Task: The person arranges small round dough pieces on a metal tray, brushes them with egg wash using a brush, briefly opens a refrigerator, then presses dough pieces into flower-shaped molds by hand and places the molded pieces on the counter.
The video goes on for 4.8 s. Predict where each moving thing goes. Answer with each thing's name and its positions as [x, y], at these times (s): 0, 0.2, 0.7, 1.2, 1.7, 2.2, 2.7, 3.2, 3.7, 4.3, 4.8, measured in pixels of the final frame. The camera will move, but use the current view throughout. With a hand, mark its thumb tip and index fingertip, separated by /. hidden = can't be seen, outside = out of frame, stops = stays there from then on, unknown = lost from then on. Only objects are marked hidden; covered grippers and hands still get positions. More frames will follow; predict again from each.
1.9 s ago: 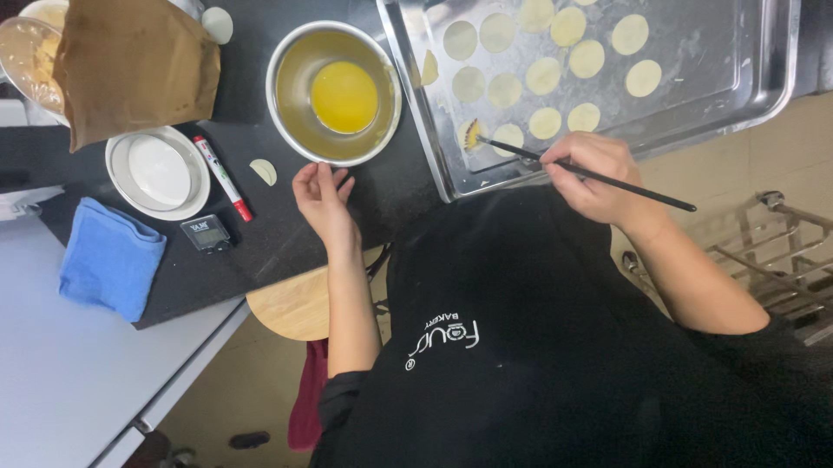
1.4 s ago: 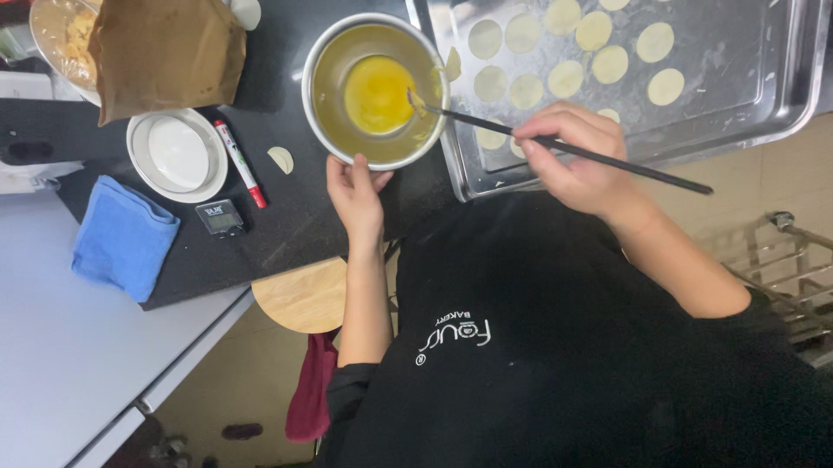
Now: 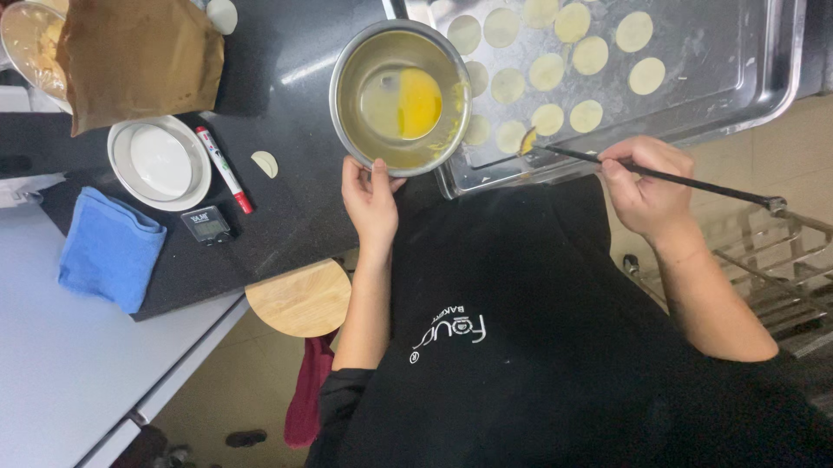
long black-handled brush: [651, 173] [611, 187] [620, 193] [635, 173] [651, 128] [599, 121] [593, 118] [618, 66] [589, 70] [585, 110] [663, 50]
steel bowl of egg wash: [400, 99] [403, 98] [406, 98] [426, 99] [402, 95] [372, 93] [363, 94] [360, 90] [382, 85] [418, 71] [400, 75]
left hand: [377, 159]/[379, 162] [379, 159]/[380, 163] [382, 158]/[383, 164] [398, 157]/[398, 162] [381, 155]/[382, 162] [356, 155]/[358, 162] [350, 156]/[352, 163] [352, 154]/[353, 161] [367, 149]/[368, 156] [395, 136]/[395, 146] [380, 139]/[380, 147]
right hand: [602, 159]/[603, 158] [596, 178]/[594, 171] [594, 183]/[595, 177] [602, 160]/[605, 154] [614, 116]/[611, 114] [589, 118]/[591, 117] [568, 111]/[566, 104] [585, 57]/[586, 56] [583, 69]/[583, 67] [558, 106]/[562, 98] [647, 38]/[647, 42]

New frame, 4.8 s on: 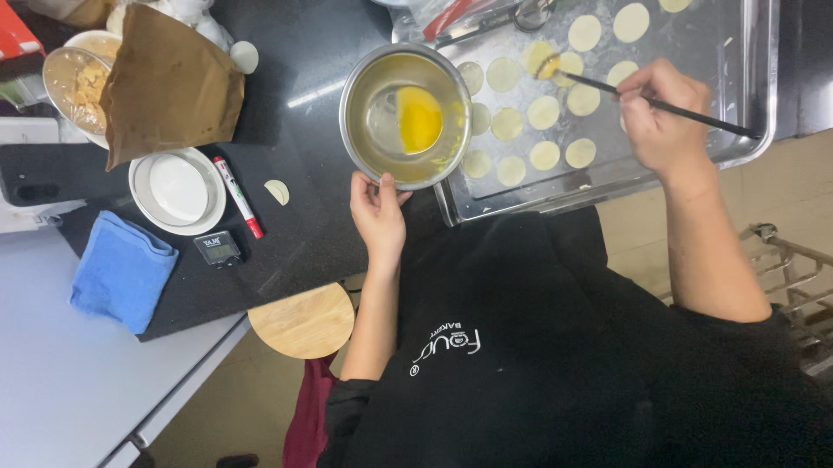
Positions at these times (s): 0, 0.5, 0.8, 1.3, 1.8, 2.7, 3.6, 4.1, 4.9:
long black-handled brush: [647, 100] [672, 100] [683, 84] [743, 80] [755, 109] [641, 165] [672, 171] [656, 200] [722, 203]
steel bowl of egg wash: [406, 117] [413, 118] [413, 119] [411, 120] [412, 124] [411, 127] [414, 129] [421, 129] [426, 129]
right hand: [632, 89]/[632, 92] [657, 99]/[653, 99] [670, 86]/[666, 85] [730, 78]/[719, 75] [734, 112]/[722, 111] [622, 162]/[623, 157] [634, 147]/[633, 161] [629, 181]/[626, 187] [691, 177]/[682, 193]

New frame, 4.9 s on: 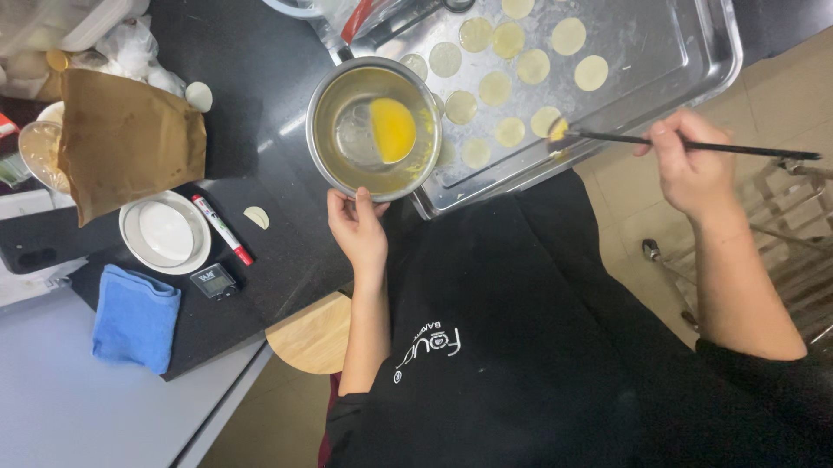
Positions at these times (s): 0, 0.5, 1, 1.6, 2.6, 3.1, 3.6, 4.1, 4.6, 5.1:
long black-handled brush: [683, 144] [698, 125] [717, 116] outside [232, 142] [232, 142] [232, 142] hidden hidden hidden
steel bowl of egg wash: [374, 129] [376, 130] [377, 131] [367, 134] [237, 79] [198, 36] [198, 36] hidden hidden hidden
left hand: [359, 188]/[360, 195] [361, 187]/[361, 194] [359, 188]/[360, 194] [353, 192]/[354, 196] [258, 131]/[265, 124] [333, 226]/[341, 200] [455, 369]/[405, 393] outside outside outside
right hand: [660, 124]/[655, 142] [677, 123]/[676, 124] [686, 105]/[680, 107] outside [360, 161]/[316, 142] [443, 179]/[423, 173] [448, 338]/[429, 346] [389, 447]/outside outside outside

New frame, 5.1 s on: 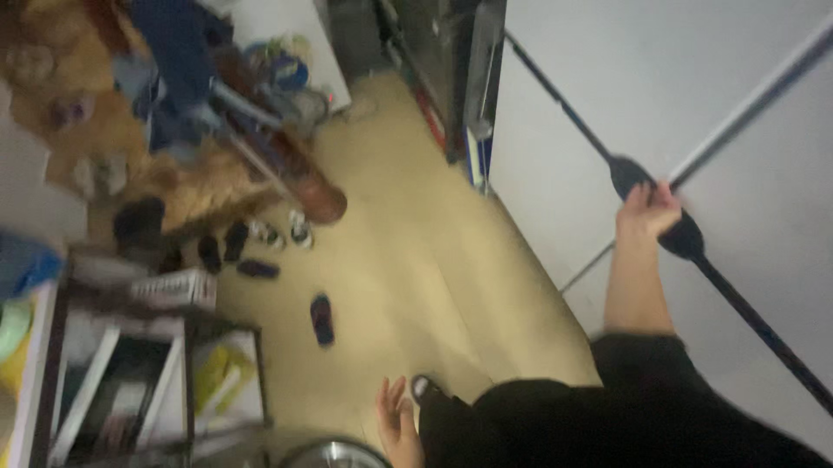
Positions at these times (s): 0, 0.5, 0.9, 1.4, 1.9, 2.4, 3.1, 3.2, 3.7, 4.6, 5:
upper refrigerator door: [638, 72] [415, 50] [401, 32] stops
stack of red and black flower molds: hidden hidden [627, 18] [631, 8] [640, 43] [637, 46] [639, 33] [636, 24] [560, 70] hidden hidden
left hand: [407, 398]/[385, 377] [371, 184]/[384, 172] [306, 95]/[300, 81] [620, 58]/[634, 20] [646, 63]/[665, 14] [637, 65]/[648, 39] [646, 44]/[640, 46] [645, 33]/[640, 38] [570, 65]/[569, 70] [415, 175]/[412, 187] [386, 191]/[383, 203]
right hand: [672, 177]/[667, 165] [515, 220]/[513, 213] [644, 56]/[658, 32] [642, 77]/[664, 68] [715, 79]/[759, 80] [711, 79]/[754, 79] [744, 13]/[769, 9] [743, 8]/[771, 1] [716, 19]/[755, 10] [655, 53]/[713, 25] [653, 30]/outside

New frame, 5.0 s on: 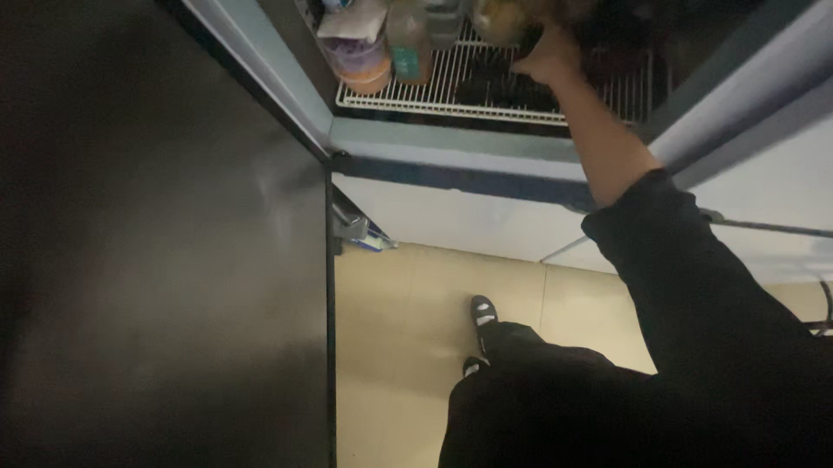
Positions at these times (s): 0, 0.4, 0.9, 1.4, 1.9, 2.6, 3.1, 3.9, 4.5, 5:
upper refrigerator door: [156, 247] [156, 247] [219, 225] [417, 197] hidden hidden hidden hidden hidden hidden
stack of red and black flower molds: hidden hidden hidden [753, 398] outside outside outside outside stops
stack of red, gray and black flower molds: hidden [540, 57] [686, 317] outside outside outside outside outside outside outside
left hand: [395, 417]/[406, 430] [401, 425]/[412, 439] [425, 379]/[428, 397] [766, 379]/[761, 386] outside outside outside outside outside outside
right hand: [495, 63]/outside [503, 49]/outside [694, 323]/[690, 291] outside outside outside outside outside outside outside

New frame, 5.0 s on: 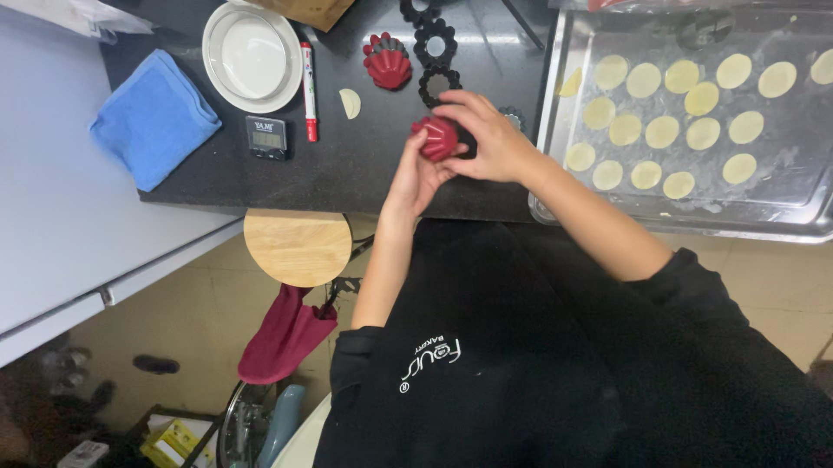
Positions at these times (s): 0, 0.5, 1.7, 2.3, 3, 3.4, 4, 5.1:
red flower mold: hidden [475, 130] [519, 138] [521, 134] [581, 140] [587, 142] [581, 140] [434, 171]
small round dough piece: [599, 113] [599, 113] [599, 113] [597, 112] [598, 150] [602, 154] [593, 151] [434, 177]
left hand: [420, 132]/[447, 129] [430, 131]/[429, 129] [519, 150]/[519, 139] [516, 141]/[520, 136] [554, 135]/[574, 137] [556, 137]/[579, 137] [551, 138]/[572, 137] [411, 180]/[429, 166]
right hand: [453, 160]/[443, 111] [477, 154]/[479, 108] [597, 115]/[603, 109] [598, 112]/[601, 100] [606, 151]/[615, 152] [608, 156]/[619, 156] [612, 150]/[615, 150] [489, 144]/[485, 104]

